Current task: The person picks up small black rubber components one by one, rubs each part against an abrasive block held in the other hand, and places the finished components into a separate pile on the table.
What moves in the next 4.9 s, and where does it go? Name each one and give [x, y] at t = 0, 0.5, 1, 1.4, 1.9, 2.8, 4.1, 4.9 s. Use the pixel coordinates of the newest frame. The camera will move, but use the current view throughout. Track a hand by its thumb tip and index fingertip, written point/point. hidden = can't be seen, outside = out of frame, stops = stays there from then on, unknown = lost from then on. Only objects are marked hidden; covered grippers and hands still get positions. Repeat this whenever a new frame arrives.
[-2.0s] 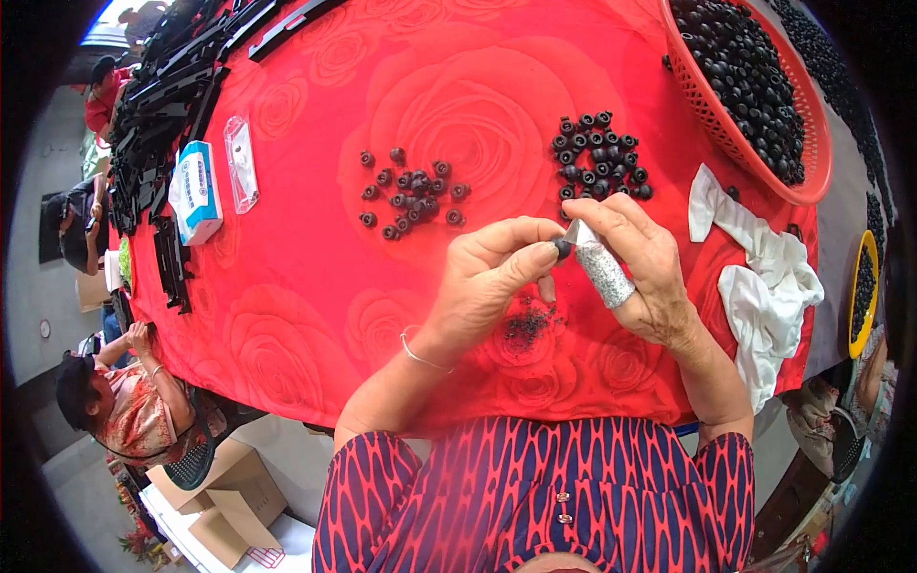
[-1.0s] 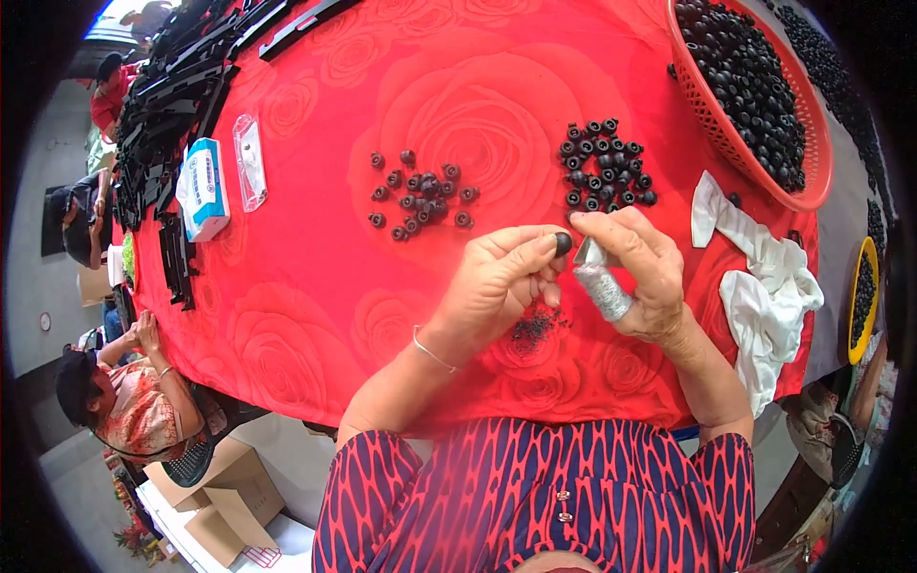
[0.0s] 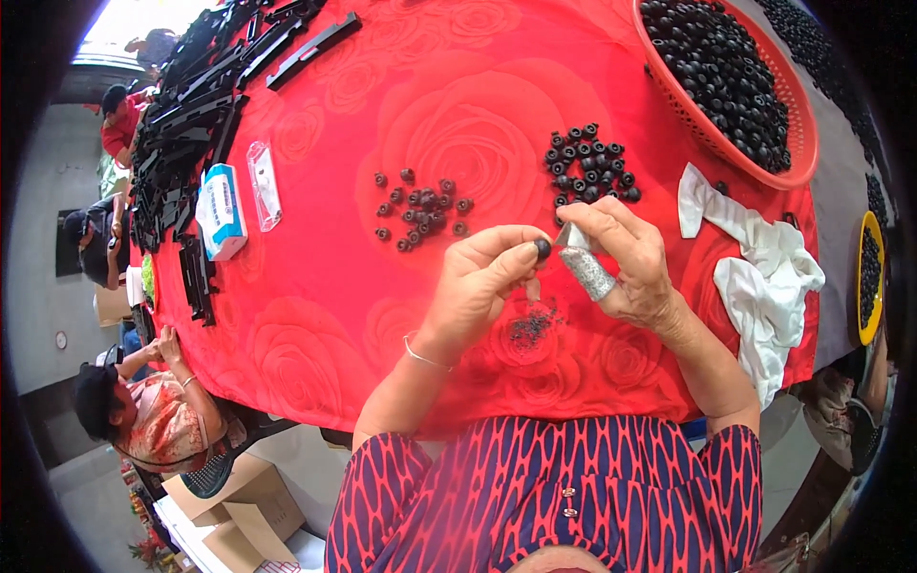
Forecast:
small metal blade tool with wrapped handle: [573, 239] [568, 244] [569, 247] [562, 251] [563, 261] [571, 240] [587, 266] [601, 241]
small black rubber component: [542, 249] [550, 255] [551, 258] [547, 248] [551, 252] [554, 253] [555, 261] [412, 217]
left hand: [523, 249]/[540, 234] [530, 255]/[548, 239] [533, 255]/[552, 244] [528, 248]/[548, 239] [539, 247]/[557, 246] [538, 250]/[555, 239] [540, 254]/[557, 256] [414, 223]/[407, 212]
right hand: [570, 258]/[567, 210] [577, 261]/[562, 219] [581, 263]/[563, 227] [572, 267]/[558, 226] [566, 274]/[559, 232] [580, 253]/[569, 221] [569, 279]/[569, 240] [590, 234]/[598, 221]

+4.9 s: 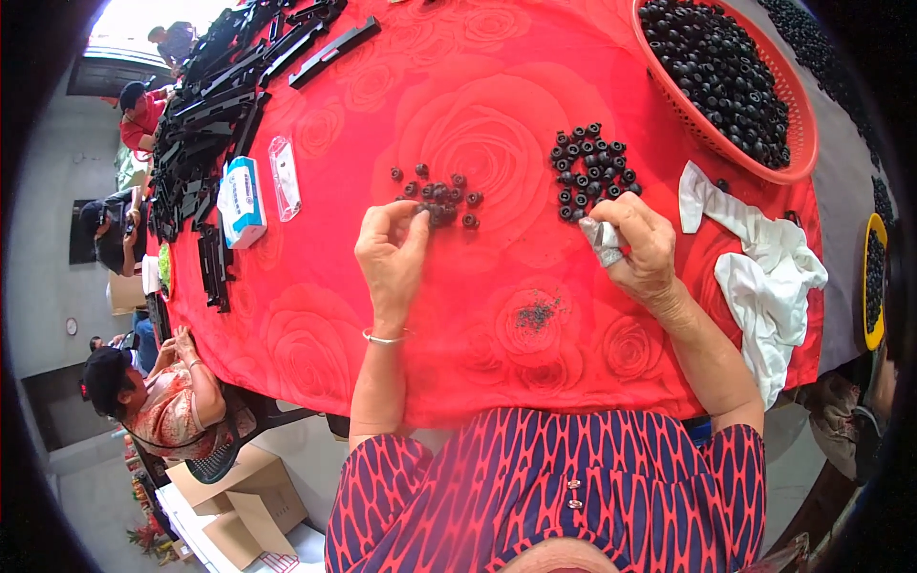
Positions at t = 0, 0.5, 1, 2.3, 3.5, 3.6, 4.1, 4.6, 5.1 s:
small metal blade tool with wrapped handle: [600, 235] [609, 222] [588, 244] [600, 245] [574, 232] stops
small black rubber component: [423, 211] [392, 214] stops
small black rubber component: [565, 213] [563, 215] [566, 223] [558, 244] [553, 237] stops
left hand: [425, 217]/[418, 206] [562, 225]/[561, 204] [545, 215]/[563, 212] [545, 247]/[562, 236] [537, 242]/[554, 228] [537, 241]/[555, 228] [537, 237]/[558, 229] [535, 238]/[556, 231] [534, 241]/[548, 226]
right hand: [590, 229]/[597, 215] [598, 215]/[602, 200] [573, 251]/[579, 217] [577, 264]/[584, 216] [581, 253]/[575, 217] [581, 251]/[576, 216] [583, 250]/[574, 215] stops

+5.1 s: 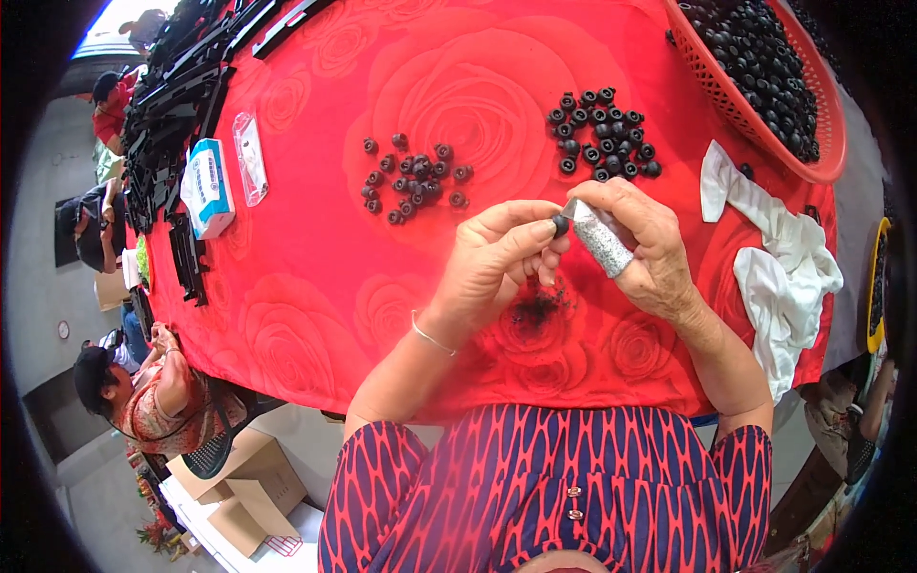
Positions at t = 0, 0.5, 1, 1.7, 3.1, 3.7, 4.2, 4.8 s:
small metal blade tool with wrapped handle: [577, 213] [569, 223] [566, 223] [575, 205] [547, 209] [546, 211] [549, 211] [561, 226]
small black rubber component: [560, 225] [547, 234] [528, 222] [522, 217] [528, 222] [527, 222] [531, 223] [523, 216]
left hand: [536, 224]/[553, 206] [536, 243]/[545, 219] [506, 223]/[526, 205] [503, 225]/[520, 203] [506, 229]/[520, 202] [505, 228]/[521, 204] [506, 227]/[525, 204] [501, 217]/[525, 205]
right hand: [590, 230]/[576, 197] [580, 240]/[568, 207] [570, 245]/[562, 208] [579, 227]/[566, 192] [559, 227]/[545, 187] [559, 228]/[545, 191] [563, 232]/[546, 192] [553, 255]/[544, 200]

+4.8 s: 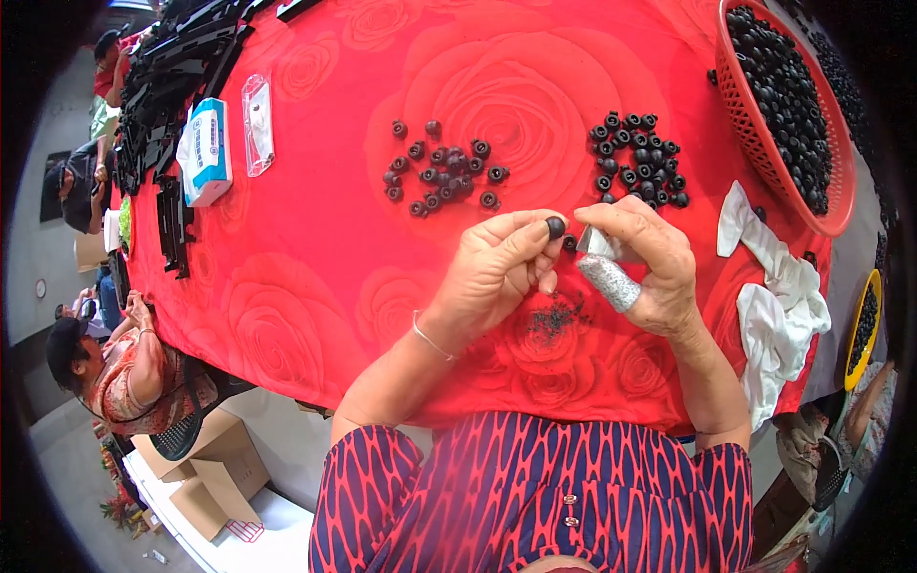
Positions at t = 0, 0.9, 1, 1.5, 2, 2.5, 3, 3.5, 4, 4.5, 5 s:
small metal blade tool with wrapped handle: [595, 242] [620, 209] [617, 208] [611, 227] [584, 288] [607, 288] [598, 294] [595, 299] [587, 229] stops
small black rubber component: [570, 244] [570, 244] [570, 244] [562, 228] [568, 272] [576, 283] [575, 264] [573, 252] [554, 231] [561, 236] [563, 239]
left hand: [534, 223]/[557, 215] [465, 181]/[454, 164] [514, 209]/[513, 196] [547, 221]/[554, 218] [558, 263]/[567, 264] [555, 277]/[573, 277] [556, 255]/[573, 242] [553, 251]/[570, 240] [532, 234]/[550, 214] [540, 242]/[558, 219] [545, 243]/[560, 222]
right hand: [581, 269]/[583, 214] [605, 213]/[618, 188] [607, 210]/[615, 187] [598, 237]/[606, 205] [573, 290]/[571, 251] [577, 303]/[574, 266] [578, 289]/[582, 246] [571, 286]/[586, 245] [594, 259]/[591, 206] stops

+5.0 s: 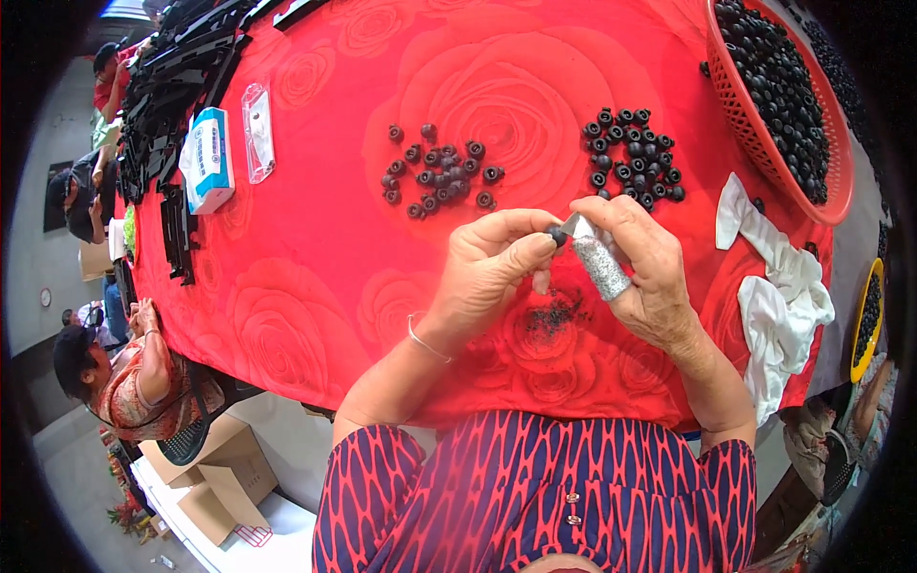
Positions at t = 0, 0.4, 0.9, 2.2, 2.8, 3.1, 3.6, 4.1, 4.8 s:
small metal blade tool with wrapped handle: [579, 229] [575, 237] [570, 246] [594, 205] [587, 276] [587, 287] [590, 230] [578, 227] [578, 229]
small black rubber component: [556, 236] [555, 236] [553, 230] [455, 167] [496, 145] stops
small black rubber component: [603, 195] [603, 195] [603, 195] hidden [568, 257] [565, 260] [554, 235] [554, 235] [558, 241]
left hand: [539, 241]/[553, 220] [539, 241]/[553, 220] [534, 232]/[551, 222] [453, 179]/[446, 162] [541, 243]/[559, 230] [536, 245]/[559, 233] [536, 238]/[550, 219] stops

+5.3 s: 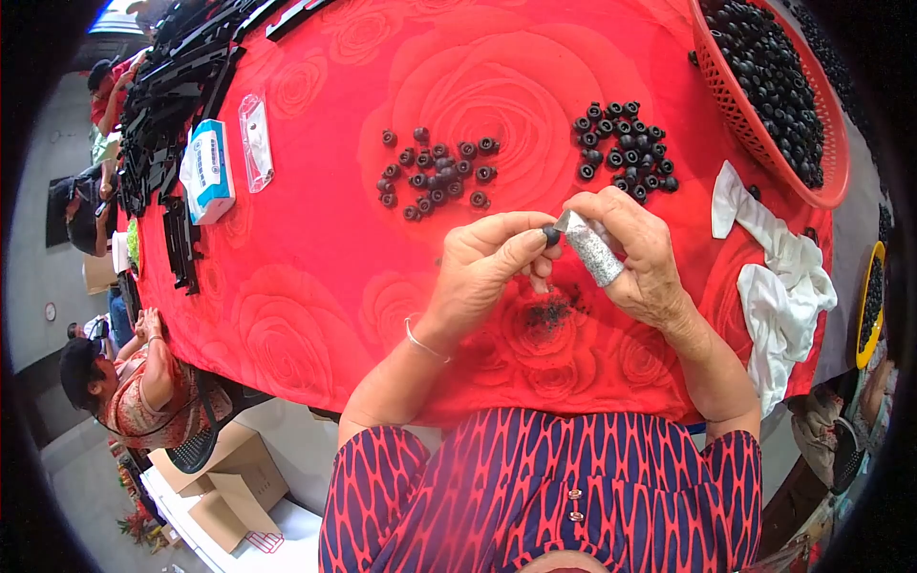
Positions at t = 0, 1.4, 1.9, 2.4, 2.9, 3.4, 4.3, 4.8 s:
small metal blade tool with wrapped handle: [572, 225] [565, 256] [575, 254] [574, 225] [572, 233] [570, 234] [587, 248] [579, 188]
small black rubber component: [550, 235] [551, 236] [552, 236] [553, 237] [554, 245] [553, 245] [532, 223] [463, 179]
left hand: [532, 236]/[549, 220] [537, 233]/[554, 230] [532, 231]/[553, 224] [530, 235]/[550, 222] [531, 239]/[553, 229] [533, 236]/[554, 229] [520, 225]/[528, 219] [465, 189]/[458, 177]
right hand: [583, 246]/[574, 208] [560, 271]/[559, 226] [565, 270]/[567, 226] [582, 242]/[568, 197] [581, 249]/[564, 208] [582, 252]/[564, 208] [576, 238]/[585, 211] [601, 186]/[590, 164]

